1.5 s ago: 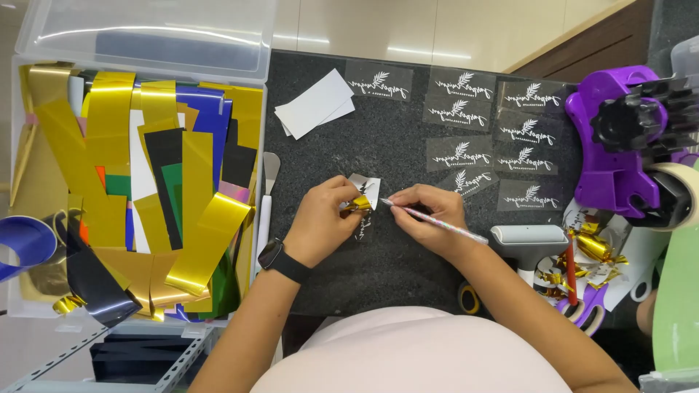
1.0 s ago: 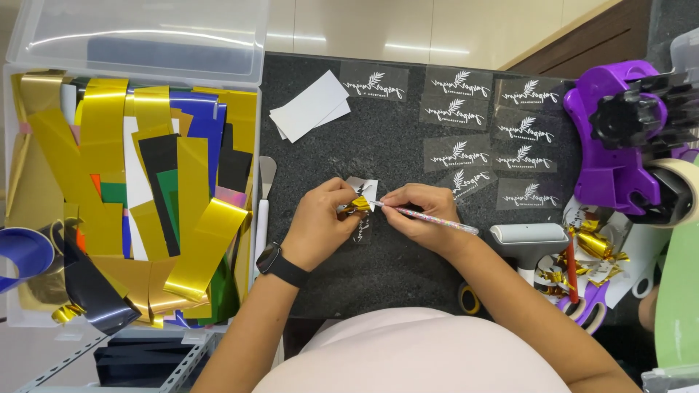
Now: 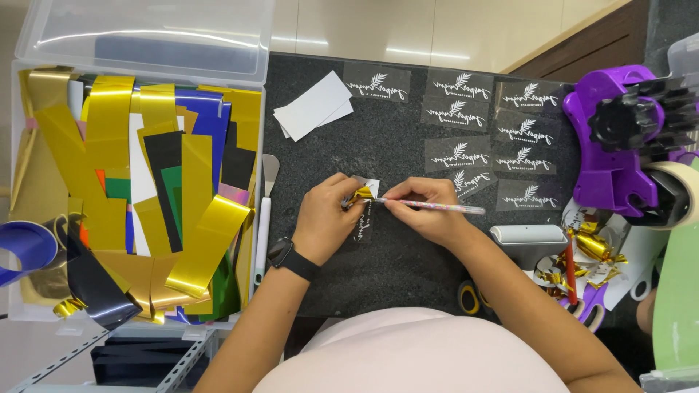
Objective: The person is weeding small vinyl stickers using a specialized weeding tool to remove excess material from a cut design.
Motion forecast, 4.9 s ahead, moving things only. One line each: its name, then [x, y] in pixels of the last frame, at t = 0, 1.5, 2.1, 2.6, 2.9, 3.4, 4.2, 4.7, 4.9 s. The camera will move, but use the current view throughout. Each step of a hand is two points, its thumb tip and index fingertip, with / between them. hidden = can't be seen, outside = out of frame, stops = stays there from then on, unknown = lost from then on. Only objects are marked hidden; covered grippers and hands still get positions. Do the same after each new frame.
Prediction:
patterned weeding pen: [430, 205] [421, 230] [440, 210] [430, 217] [430, 219] [429, 212] [418, 248] stops
gold excess vinyl piece: [365, 191] [364, 191] [366, 208] [366, 210] [367, 210] [370, 202] stops
left hand: [361, 199]/[365, 193] [363, 199]/[364, 191] [355, 226]/[361, 219] [355, 224]/[362, 220] [355, 224]/[363, 219] [359, 212]/[368, 206] [364, 207]/[368, 200] stops
right hand: [388, 202]/[388, 197] [382, 210]/[382, 210] [394, 206]/[395, 200] [386, 214]/[385, 213] [386, 214]/[385, 213] [385, 211]/[384, 209] [378, 221]/[380, 223] stops

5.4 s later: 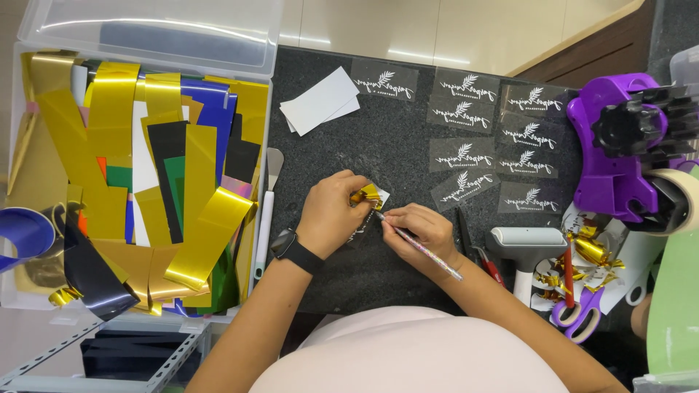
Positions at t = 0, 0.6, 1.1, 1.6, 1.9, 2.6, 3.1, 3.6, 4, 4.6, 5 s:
patterned weeding pen: [419, 247] [422, 242] stops

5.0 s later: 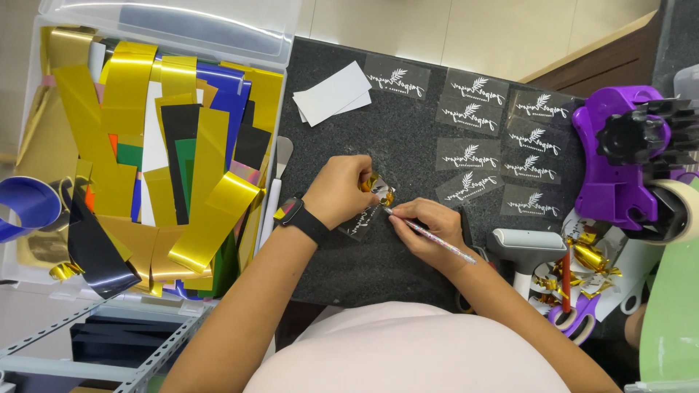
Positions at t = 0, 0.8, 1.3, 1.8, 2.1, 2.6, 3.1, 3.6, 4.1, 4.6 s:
patterned weeding pen: [430, 236] [430, 235] [430, 235] [423, 228] [421, 226] [419, 220] [417, 211] [411, 193] [433, 177] [443, 158]
gold excess vinyl piece: [379, 189] [378, 189] [378, 189] [377, 188] [378, 186] [372, 181] [370, 175] [365, 169] [380, 168] [395, 110]
clear sticker sheet with white lettering: [365, 217] [365, 217] [364, 218] [363, 218] [364, 218] [366, 204] [363, 200] [363, 203] stops
left hand: [375, 197]/[364, 186] [373, 195]/[363, 186] [378, 197]/[363, 186] [374, 193]/[365, 188] [376, 195]/[365, 187] [378, 229]/[371, 220] [398, 251]/[379, 207] [390, 251]/[378, 210] [387, 256]/[374, 219] [383, 260]/[373, 222]
right hand: [391, 216]/[391, 213] [392, 215]/[392, 213] [391, 215]/[391, 214] [386, 210]/[389, 204] [387, 203]/[386, 204] [385, 197]/[384, 198] [385, 191]/[382, 194] [380, 174]/[378, 177] [400, 157]/[397, 159] [408, 129]/[406, 132]

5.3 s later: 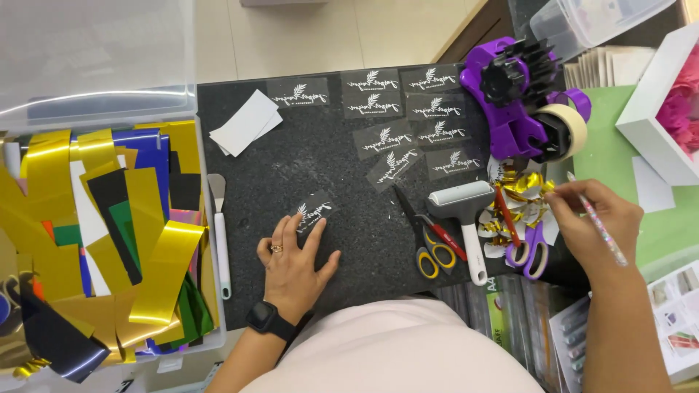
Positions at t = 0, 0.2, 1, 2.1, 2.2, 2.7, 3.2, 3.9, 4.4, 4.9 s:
patterned weeding pen: [598, 224] [592, 227] [366, 232] [368, 234] [366, 233] stops
gold excess vinyl piece: [532, 186] [514, 186] stops
left hand: [336, 251]/[322, 223] [329, 251]/[318, 223] [324, 263]/[306, 233] [310, 236]/[301, 211] [312, 238]/[303, 211] [312, 238]/[303, 211] [312, 239]/[303, 211] [313, 238]/[302, 211] [311, 238]/[306, 217] [312, 237]/[309, 223]
right hand: [552, 195]/[556, 193] [563, 182]/[557, 192] [327, 219]/[326, 212] [330, 223]/[332, 221] [326, 224]/[329, 224] stops

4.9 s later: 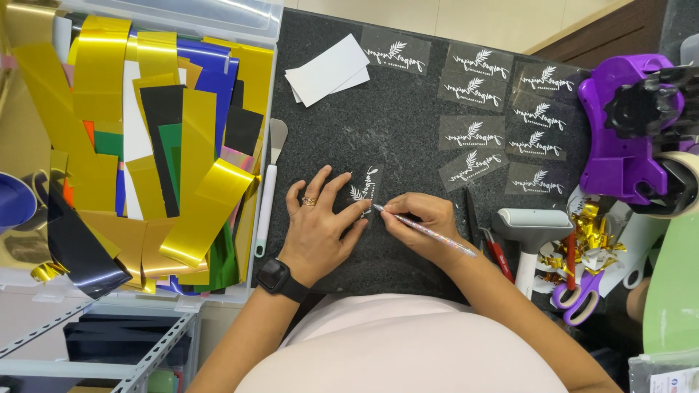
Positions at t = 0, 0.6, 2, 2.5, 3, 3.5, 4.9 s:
patterned weeding pen: [424, 230] [425, 228] [421, 241] [423, 240] [421, 241] [425, 237] [462, 195]
left hand: [365, 220]/[366, 204] [364, 220]/[368, 205] [374, 221]/[363, 201] [374, 222]/[363, 201] [373, 222]/[370, 204] [371, 221]/[370, 205] [369, 202]/[369, 207]
right hand: [382, 212]/[382, 212] [383, 210]/[383, 209] [382, 212]/[384, 214] [381, 212]/[384, 214] [381, 212]/[384, 214] [383, 211]/[385, 211] [405, 192]/[409, 201]

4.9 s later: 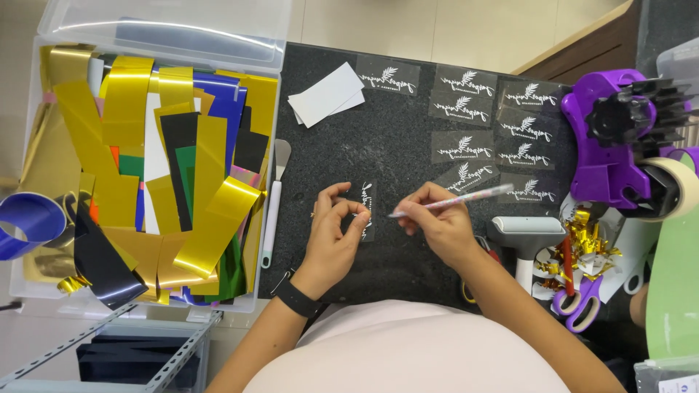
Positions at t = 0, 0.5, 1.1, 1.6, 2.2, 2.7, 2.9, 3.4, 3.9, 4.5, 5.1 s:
patterned weeding pen: [451, 202] [418, 198] [405, 194] stops
red tweezers: [493, 254] [493, 254] [493, 259] [425, 224] [405, 209] [406, 214] [412, 214] [409, 230] [400, 227] stops
left hand: [367, 212]/[367, 218] [363, 216]/[365, 220] [360, 214]/[364, 213] [350, 211]/[354, 207] [357, 204]/[360, 206] [360, 210]/[362, 210] [359, 211]/[362, 208] [362, 229]/[353, 195] [341, 223]/[354, 191] [342, 222]/[353, 192] [349, 226]/[350, 196]
right hand: [402, 203]/[406, 211] [406, 229]/[417, 205] [489, 260]/[498, 258] [421, 229]/[418, 211] [392, 208]/[391, 199] [392, 213]/[392, 204] [398, 212]/[399, 203] [397, 230]/[398, 223] [389, 224]/[389, 218] [385, 225]/[386, 217] [392, 226]/[392, 218]

